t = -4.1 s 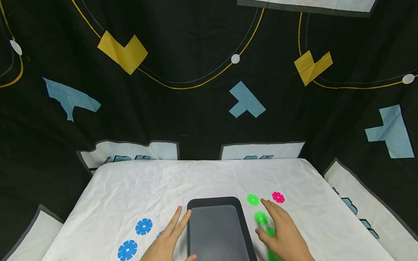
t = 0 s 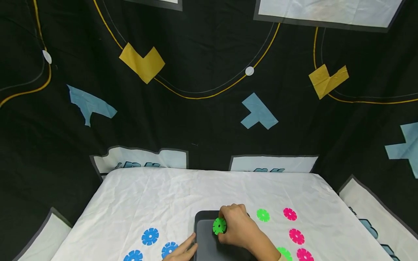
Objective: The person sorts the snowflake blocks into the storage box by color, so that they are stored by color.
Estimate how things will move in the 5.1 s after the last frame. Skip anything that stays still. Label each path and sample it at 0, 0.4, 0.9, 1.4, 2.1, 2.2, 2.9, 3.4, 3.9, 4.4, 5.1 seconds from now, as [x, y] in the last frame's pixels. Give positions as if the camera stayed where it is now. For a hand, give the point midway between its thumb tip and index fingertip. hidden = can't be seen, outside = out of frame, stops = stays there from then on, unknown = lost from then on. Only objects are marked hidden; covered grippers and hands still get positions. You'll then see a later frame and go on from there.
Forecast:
green snowflake block: [219, 226] [212, 235] stops
green snowflake block: [263, 215] [263, 215] [263, 215] [263, 215] [263, 215] [263, 215] [262, 218] [263, 218] [258, 209] [237, 217] [229, 231]
right hand: [214, 226] [208, 235] [206, 233] [221, 222] [252, 207] [255, 209] [257, 220] [257, 218] [253, 209] [231, 218] [224, 231]

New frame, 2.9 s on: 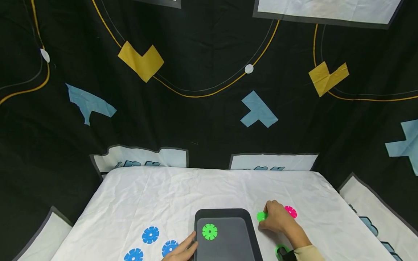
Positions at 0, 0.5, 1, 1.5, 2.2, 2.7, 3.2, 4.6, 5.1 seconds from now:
green snowflake block: [263, 216] [263, 216] [258, 207] [236, 216] [229, 229] [226, 230] stops
right hand: [257, 218] [257, 216] [253, 207] [231, 216] [224, 230] [223, 228] [238, 213] [289, 230] [286, 234]

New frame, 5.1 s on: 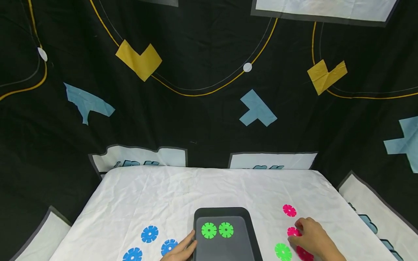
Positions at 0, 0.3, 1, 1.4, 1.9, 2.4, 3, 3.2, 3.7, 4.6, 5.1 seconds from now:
pink snowflake block: [294, 233] [294, 234] [286, 227] [279, 223] [265, 222] [248, 225] [237, 230] [233, 232] [219, 245] [227, 250] [227, 250]
right hand: [285, 232] [285, 235] [276, 228] [267, 222] [254, 221] [237, 225] [226, 229] [222, 232] [211, 245] [219, 233] [220, 231]

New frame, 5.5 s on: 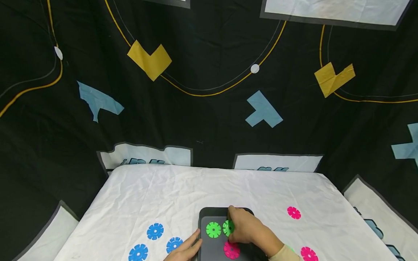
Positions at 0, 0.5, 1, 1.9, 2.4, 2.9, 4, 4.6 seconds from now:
green snowflake block: [229, 228] [227, 231] [215, 250] [211, 252] stops
right hand: [224, 229] [220, 231] [207, 248] [222, 237] [250, 229] [271, 238] [281, 253] [276, 250]

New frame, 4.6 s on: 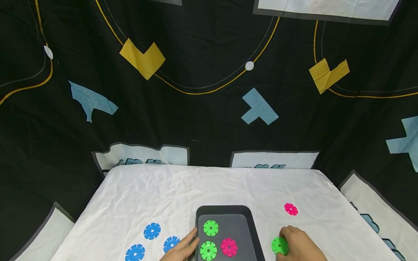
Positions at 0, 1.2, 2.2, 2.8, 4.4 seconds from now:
green snowflake block: [280, 246] [253, 232] [223, 254] hidden outside
right hand: [273, 247] [248, 233] [217, 251] outside [252, 241]

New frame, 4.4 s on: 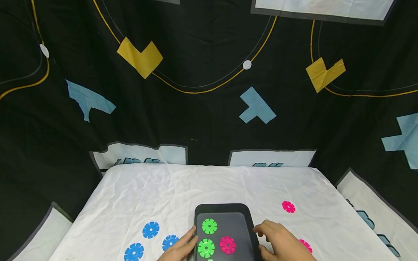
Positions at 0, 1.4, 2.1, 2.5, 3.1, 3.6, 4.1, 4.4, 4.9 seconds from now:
green snowflake block: hidden outside [281, 259] [279, 258] [272, 244] [244, 252] outside hidden hidden

